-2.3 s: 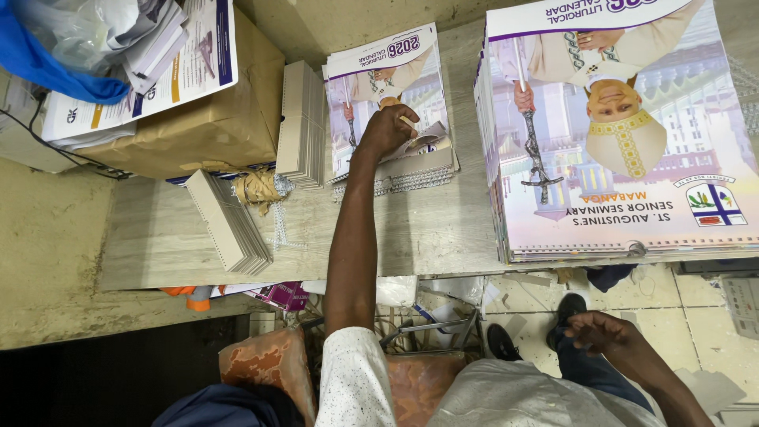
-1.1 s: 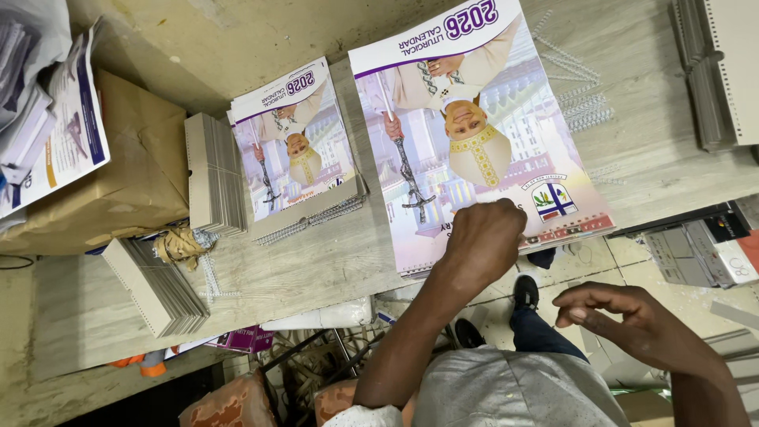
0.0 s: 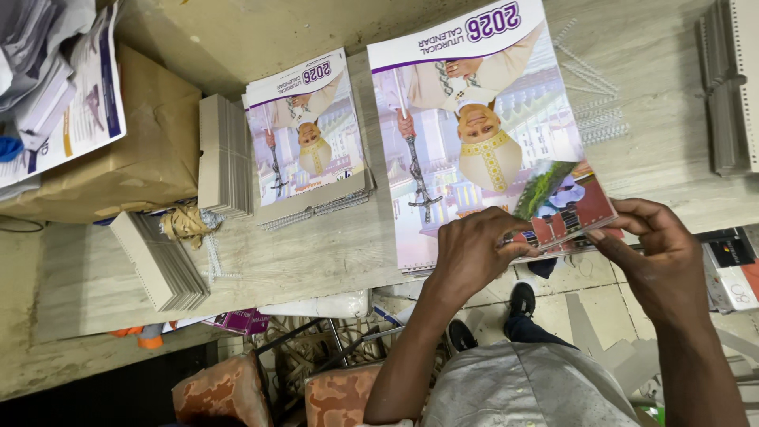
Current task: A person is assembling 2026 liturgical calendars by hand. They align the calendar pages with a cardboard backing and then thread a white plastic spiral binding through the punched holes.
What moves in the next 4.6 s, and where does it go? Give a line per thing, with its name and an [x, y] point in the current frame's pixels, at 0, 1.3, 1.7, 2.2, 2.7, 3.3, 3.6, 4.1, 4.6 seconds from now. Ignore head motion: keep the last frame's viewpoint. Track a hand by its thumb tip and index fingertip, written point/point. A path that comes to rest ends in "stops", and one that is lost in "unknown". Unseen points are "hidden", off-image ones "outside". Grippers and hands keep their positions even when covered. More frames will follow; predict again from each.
large 2026 liturgical calendar page set: [480, 133] [476, 127] [475, 130] [475, 128] [476, 131] [461, 118] [469, 124] [473, 128] [476, 130]
left hand: [538, 256]/[529, 235] [528, 242]/[518, 243] [514, 232]/[512, 236] [503, 224]/[502, 233] [513, 233]/[508, 237] [467, 228]/[458, 237] [479, 230]/[465, 242] [492, 238]/[520, 229] [525, 251]/[521, 225]
right hand: [594, 243]/[611, 214] [539, 245]/[544, 235] [569, 244]/[585, 208] [542, 257]/[557, 268] [552, 236]/[593, 263] [562, 240]/[593, 229] [561, 235]/[585, 216] [577, 239]/[594, 208] [566, 232]/[590, 187]

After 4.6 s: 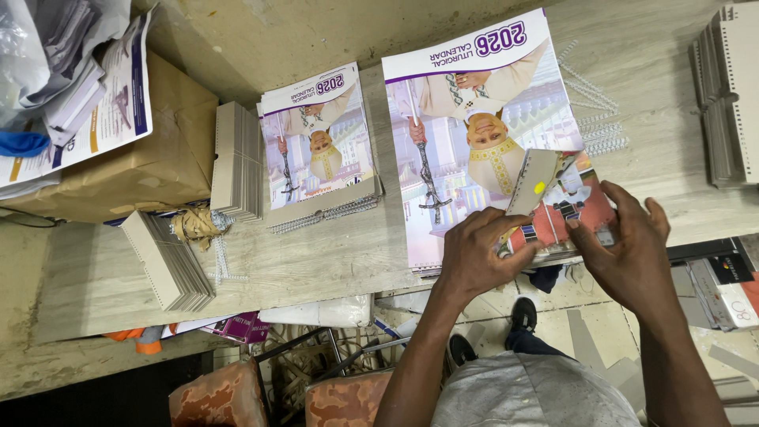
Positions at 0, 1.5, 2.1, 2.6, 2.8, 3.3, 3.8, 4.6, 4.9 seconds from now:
large 2026 liturgical calendar page set: [484, 138] [478, 128] [507, 134] [517, 82] [513, 51] [516, 114] [521, 150] [519, 72] [515, 34]
left hand: [533, 250]/[529, 225] [480, 205]/[438, 172] [422, 175]/[381, 158] [442, 171]/[434, 174] [434, 170]/[436, 177] [437, 270]/[429, 293] [408, 259]/[408, 235] [439, 153]/[428, 146] [438, 158]/[434, 160]
right hand: [572, 233]/[594, 191] [625, 155]/[594, 162] [615, 137]/[601, 127] [602, 152]/[606, 183] [624, 130]/[625, 152] [622, 167]/[609, 161] [636, 204]/[647, 228] [589, 121]/[602, 161] [607, 98]/[629, 121]

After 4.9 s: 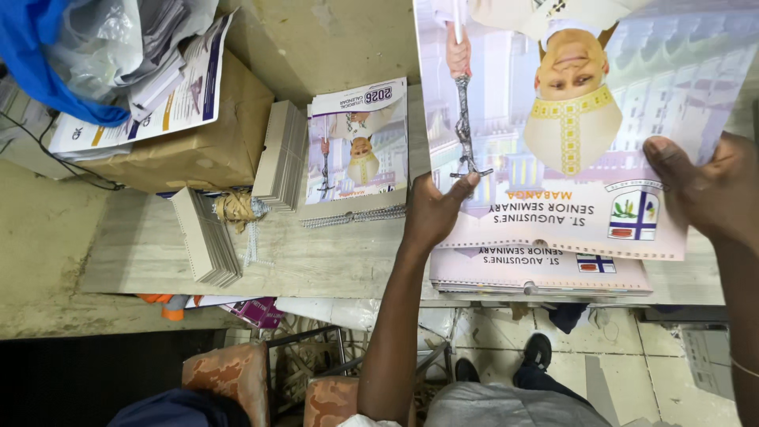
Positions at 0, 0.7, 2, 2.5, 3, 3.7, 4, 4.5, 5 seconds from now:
large 2026 liturgical calendar page set: [569, 74] [521, 214] [517, 199] [515, 200] [524, 195] [519, 210] [517, 204] [520, 195] [525, 199]
punched grey cardboard strip: hidden outside [566, 301] [557, 302] [550, 306] [542, 328] [539, 320] [549, 305] [554, 303]
white spiral binding: hidden hidden hidden hidden hidden hidden hidden [709, 263] [483, 334]
left hand: [475, 180]/[471, 181] [442, 329]/[449, 335] [432, 316]/[435, 342] [437, 320]/[437, 340] [443, 321]/[443, 333] [432, 329]/[438, 325] [431, 325]/[440, 320] [442, 313]/[452, 312] [447, 317]/[452, 325]
right hand: [654, 146]/[674, 172] outside unknown

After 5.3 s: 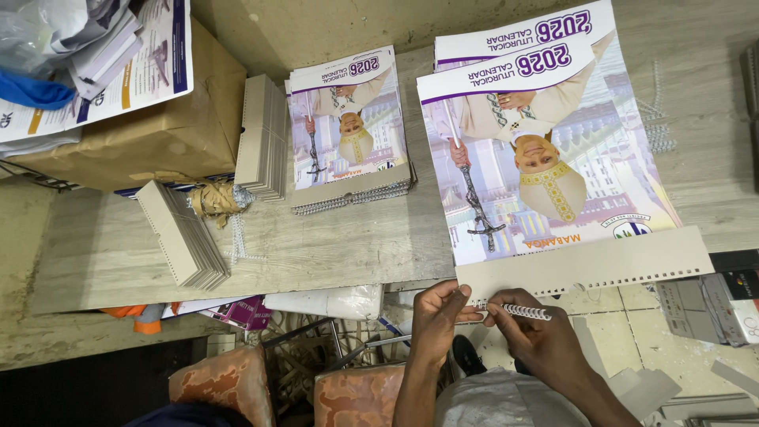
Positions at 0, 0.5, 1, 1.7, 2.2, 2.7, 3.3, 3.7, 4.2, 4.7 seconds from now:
large 2026 liturgical calendar page set: [542, 163] [537, 160] [538, 158] [537, 161] [543, 160] [522, 165] [530, 157] [535, 157] [538, 158] [531, 162]
punched grey cardboard strip: [581, 263] [580, 259] [582, 259] [580, 265] [581, 267] [553, 282] [558, 273] [564, 270] [565, 269] [552, 266]
white spiral binding: [517, 311] [514, 311] [511, 302] [516, 297] [514, 297] [493, 308] [496, 300] [501, 297] [504, 298] [494, 293]
white spiral binding: [657, 83] [657, 83] [657, 83] [657, 83] [657, 83] [657, 60] [736, 76] [674, 308] [626, 311] [609, 283]
left hand: [471, 293]/[472, 299] [470, 291]/[469, 307] [482, 308]/[478, 288] [479, 304]/[479, 290] [509, 294]/[519, 316] [489, 305]/[497, 327] [490, 289]/[480, 316] [561, 287]/[570, 305] [574, 289]/[578, 309] [568, 295]/[562, 293]
right hand: [494, 317]/[491, 321] [487, 316]/[486, 319] [491, 308]/[503, 313] [556, 291]/[562, 302] [655, 360]/[627, 391] [671, 79]/[678, 90] [755, 86]/[752, 90] [610, 311]/[605, 317] [595, 304]/[598, 293] [595, 303]/[595, 307]

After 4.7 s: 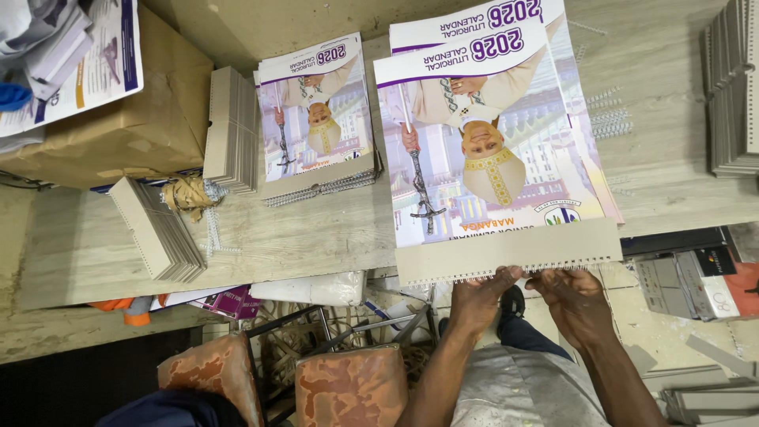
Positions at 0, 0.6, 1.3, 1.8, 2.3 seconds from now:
large 2026 liturgical calendar page set: [487, 149] [490, 149] [483, 143] [495, 146] [401, 148]
punched grey cardboard strip: [509, 251] [510, 255] [495, 250] [512, 250] [422, 280]
white spiral binding: [454, 279] [458, 281] [441, 273] [457, 276] [366, 309]
white spiral binding: [563, 267] [568, 268] [548, 267] [563, 269] [473, 297]
left hand: [519, 279]/[517, 277] [526, 276]/[523, 293] [521, 271]/[529, 282] [526, 268]/[535, 290] [348, 290]/[364, 313]
right hand: [550, 286]/[550, 289] [549, 272]/[545, 294] [570, 271]/[564, 279] [582, 264]/[587, 288] [486, 292]/[473, 317]

